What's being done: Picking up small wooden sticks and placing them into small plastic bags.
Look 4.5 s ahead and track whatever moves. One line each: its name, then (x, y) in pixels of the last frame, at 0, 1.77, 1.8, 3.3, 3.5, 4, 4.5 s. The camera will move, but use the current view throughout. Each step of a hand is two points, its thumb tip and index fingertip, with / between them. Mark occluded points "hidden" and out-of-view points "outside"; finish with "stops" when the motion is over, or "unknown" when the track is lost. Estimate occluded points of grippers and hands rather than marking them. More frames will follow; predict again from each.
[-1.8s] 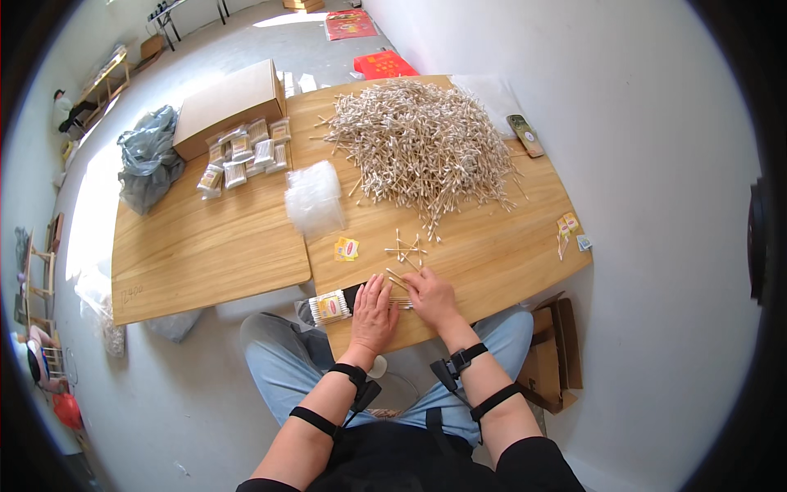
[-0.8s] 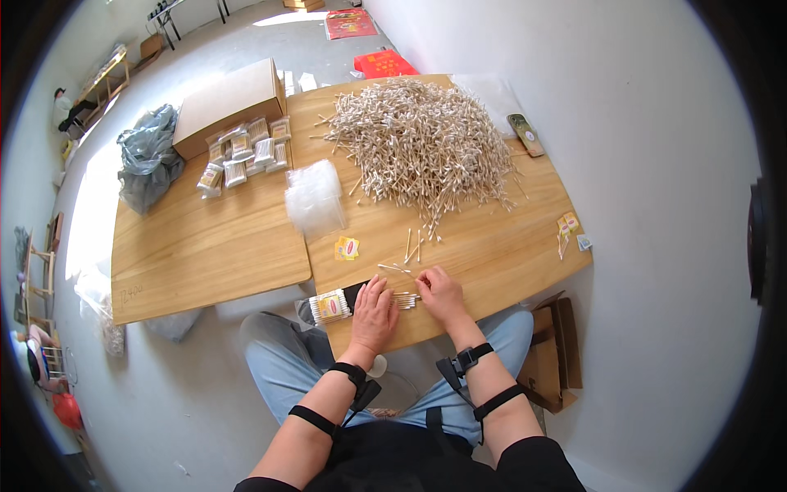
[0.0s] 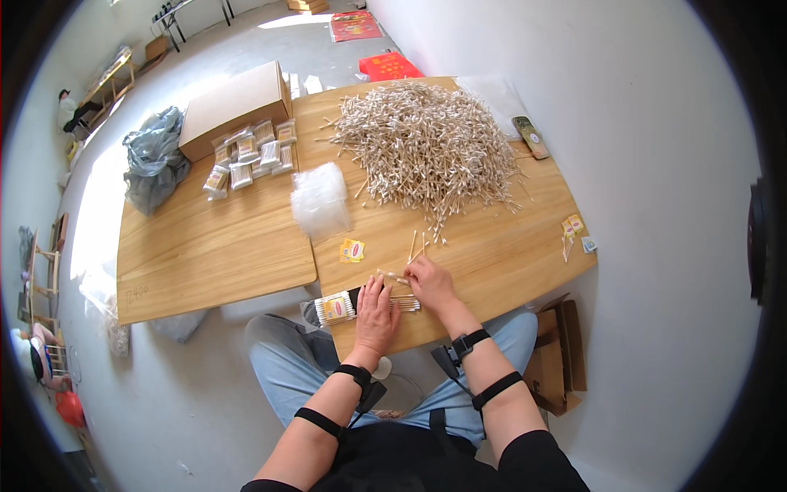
right hand: (409, 275)/(409, 274) (413, 283)/(411, 279) (412, 284)/(410, 280) (405, 309)/(409, 280) (404, 309)/(407, 279) stops

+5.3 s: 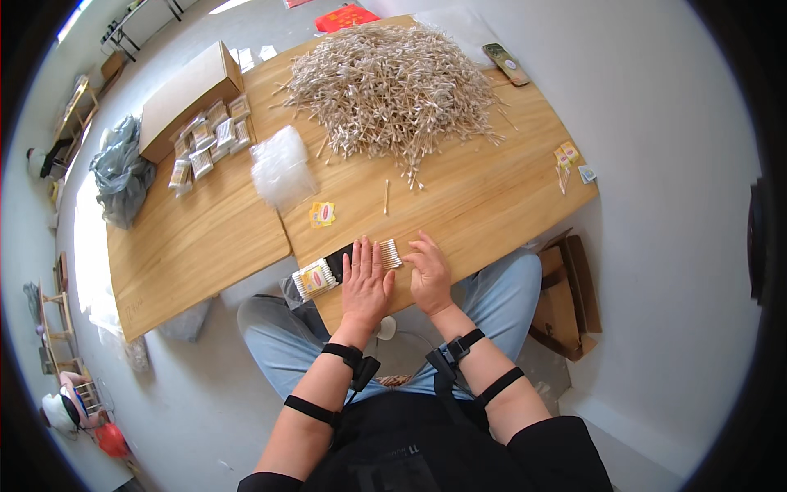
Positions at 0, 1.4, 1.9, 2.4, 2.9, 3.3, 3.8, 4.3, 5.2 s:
small bunch of wooden cotton swabs: (386, 255) (386, 255) (386, 255) (386, 255) (387, 255) (384, 254) (375, 257) (358, 257) (342, 268)
right hand: (408, 266)/(402, 251) (411, 263)/(403, 256) (410, 263)/(401, 251) (407, 262)/(400, 248) (401, 265)/(398, 244) (393, 270)/(390, 238) (389, 269)/(388, 237) (373, 267)/(370, 235) (346, 282)/(340, 252)

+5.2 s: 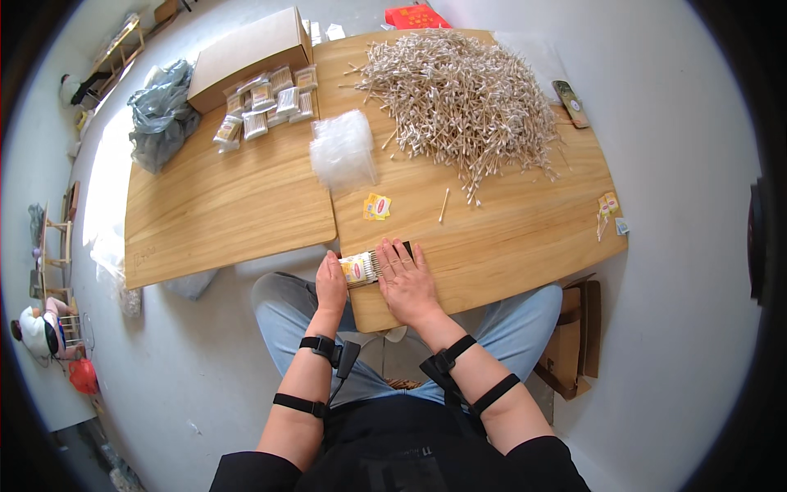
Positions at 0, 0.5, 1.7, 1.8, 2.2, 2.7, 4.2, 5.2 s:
small clear plastic bag with yellow label: (355, 269) (355, 269) (352, 269) (353, 269) (356, 268) (356, 270) (322, 278) (416, 301)
left hand: (330, 254)/(339, 256) (328, 252)/(338, 266) (305, 257)/(309, 267) (308, 267)/(307, 264) (333, 284)/(333, 248) (345, 274)/(340, 247) (317, 282)/(310, 255) (404, 300)/(409, 267)
right hand: (381, 279)/(381, 248) (384, 281)/(394, 238) (363, 288)/(377, 243) (366, 288)/(380, 244) (368, 291)/(379, 249) (359, 297)/(369, 252) (330, 305)/(330, 264) (428, 322)/(437, 317)

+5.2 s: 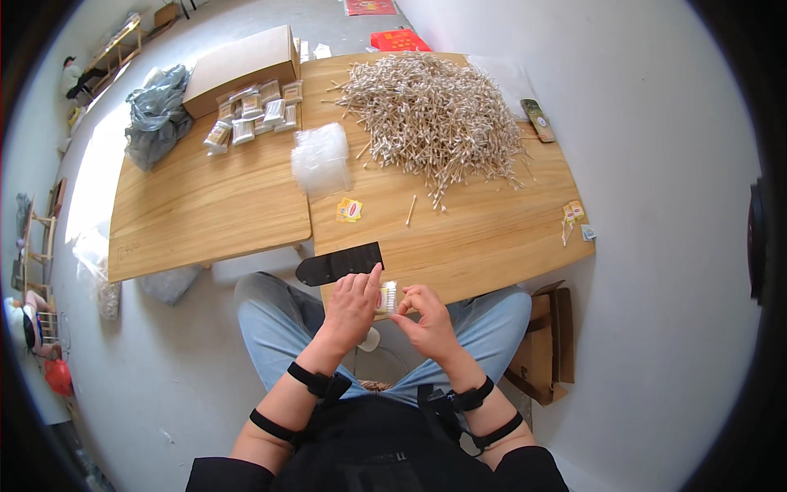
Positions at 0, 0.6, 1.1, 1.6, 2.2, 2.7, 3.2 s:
small clear plastic bag with yellow label: (384, 298) (378, 298) (383, 300) (385, 313) (380, 281) (377, 272) (379, 274)
left hand: (373, 298)/(377, 264) (369, 298)/(372, 264) (368, 304)/(375, 266) (385, 335)/(400, 316) (380, 273)/(385, 273) (370, 265)/(376, 263) (372, 269)/(370, 269)
right hand: (396, 317)/(404, 312) (390, 317)/(398, 311) (405, 306)/(404, 293) (402, 310)/(405, 305) (390, 275)/(392, 276) (385, 266)/(390, 266) (385, 269)/(391, 270)

